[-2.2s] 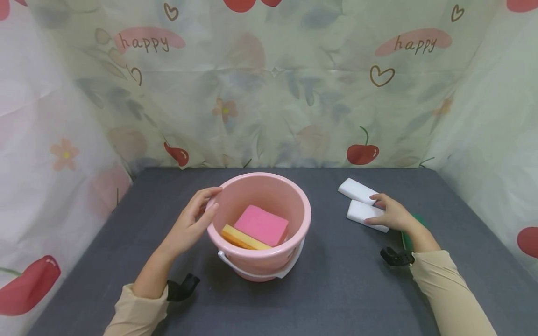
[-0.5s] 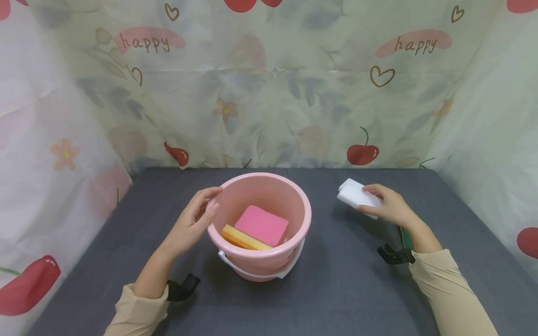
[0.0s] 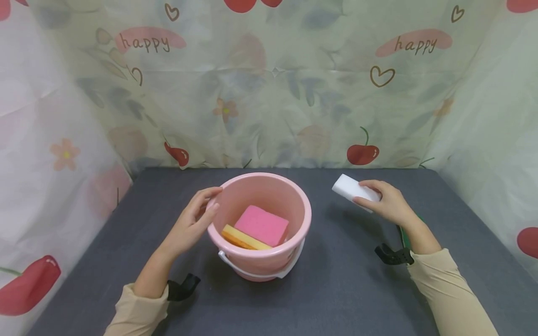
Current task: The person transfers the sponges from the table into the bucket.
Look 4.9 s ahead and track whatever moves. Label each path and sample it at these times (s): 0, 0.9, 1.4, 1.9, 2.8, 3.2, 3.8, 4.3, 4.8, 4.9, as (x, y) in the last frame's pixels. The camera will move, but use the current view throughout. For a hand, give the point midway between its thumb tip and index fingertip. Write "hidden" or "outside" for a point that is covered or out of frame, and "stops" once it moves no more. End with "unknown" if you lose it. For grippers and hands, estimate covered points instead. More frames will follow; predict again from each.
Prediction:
white rectangular sponge: (355, 191) (345, 180) (336, 176) (322, 177) (283, 195) (271, 199) (270, 213) (269, 218) stops
right hand: (354, 191) (345, 181) (337, 177) (323, 180) (285, 198) (274, 201) (268, 199) (286, 192) (322, 180) (327, 179)

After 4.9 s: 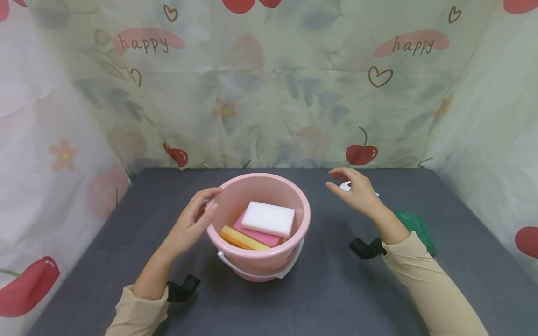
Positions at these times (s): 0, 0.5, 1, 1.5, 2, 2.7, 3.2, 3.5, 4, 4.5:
white rectangular sponge: (358, 192) (358, 192) (358, 192) (358, 193) (358, 190) (353, 181) (349, 174) (344, 171) (334, 167) (323, 165)
right hand: (326, 179) (348, 183) (361, 189) (365, 194) (364, 190) (361, 184) (356, 178) (352, 175) (345, 172) (335, 171)

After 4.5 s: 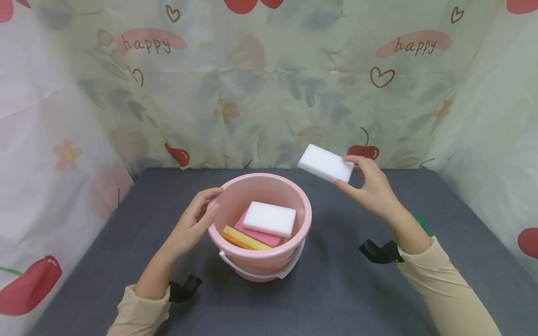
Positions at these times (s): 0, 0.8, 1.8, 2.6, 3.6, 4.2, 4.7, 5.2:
white rectangular sponge: (325, 165) (304, 171) (276, 191) (268, 199) (271, 210) stops
right hand: (337, 172) (319, 178) (292, 195) (283, 201) (281, 200) (313, 189) (344, 187) (380, 194)

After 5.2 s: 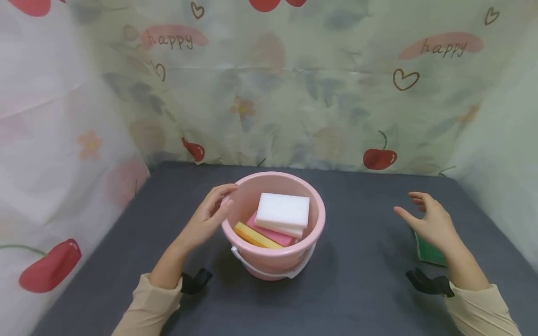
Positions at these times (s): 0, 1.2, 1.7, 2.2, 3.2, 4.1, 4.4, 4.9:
green scouring sponge: (430, 243) (430, 243) (430, 239) (431, 239) (432, 216) (427, 200) (423, 197) (418, 190)
right hand: (397, 200) (421, 227) (420, 231) (422, 231) (420, 213) (413, 198) (410, 194) (404, 190)

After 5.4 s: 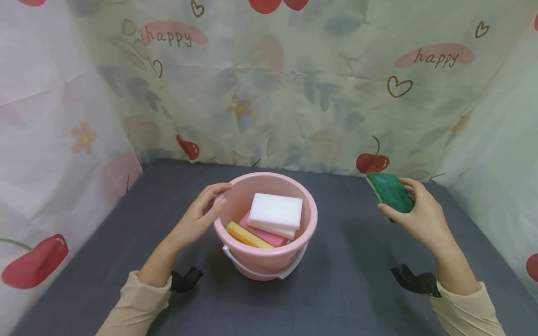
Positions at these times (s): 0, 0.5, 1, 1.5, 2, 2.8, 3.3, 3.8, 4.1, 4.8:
green scouring sponge: (391, 194) (381, 190) (359, 186) (330, 187) (309, 190) (278, 201) (267, 208) (259, 217) (257, 223) (260, 228)
right hand: (385, 189) (376, 186) (353, 184) (326, 186) (308, 191) (280, 201) (268, 209) (261, 217) (258, 220) (277, 210)

